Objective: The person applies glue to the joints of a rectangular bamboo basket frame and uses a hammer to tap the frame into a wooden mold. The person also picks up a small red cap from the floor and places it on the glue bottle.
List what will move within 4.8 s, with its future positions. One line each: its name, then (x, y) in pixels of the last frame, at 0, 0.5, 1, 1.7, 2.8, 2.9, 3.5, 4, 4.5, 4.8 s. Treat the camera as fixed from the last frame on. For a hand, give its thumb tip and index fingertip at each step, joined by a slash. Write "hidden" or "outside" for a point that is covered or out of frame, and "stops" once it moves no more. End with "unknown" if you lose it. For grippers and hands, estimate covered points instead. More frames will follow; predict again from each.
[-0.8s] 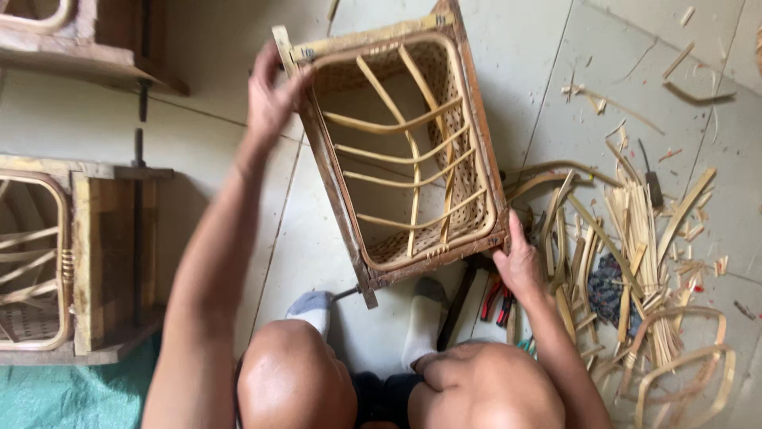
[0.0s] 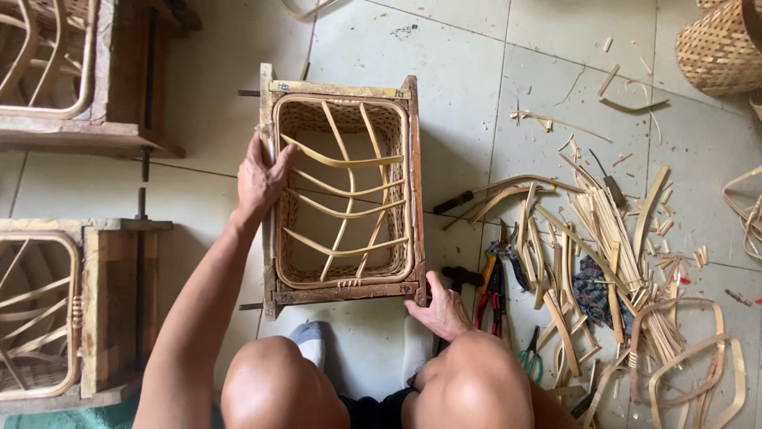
left hand: (291, 148)/(265, 135) (290, 167)/(277, 154) (289, 163)/(274, 149) (291, 165)/(273, 148) stops
right hand: (409, 303)/(427, 280) (412, 316)/(416, 305) (415, 310)/(426, 302) (418, 307)/(428, 300) unknown

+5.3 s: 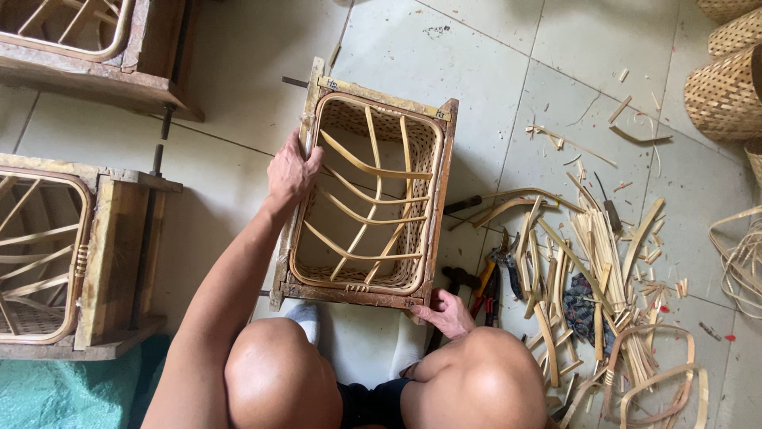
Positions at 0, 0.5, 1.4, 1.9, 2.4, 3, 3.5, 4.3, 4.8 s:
left hand: (319, 147)/(299, 129) (319, 147)/(298, 127) (319, 145)/(299, 126) (318, 145)/(298, 126) (319, 144)/(298, 123) (318, 142)/(295, 117) stops

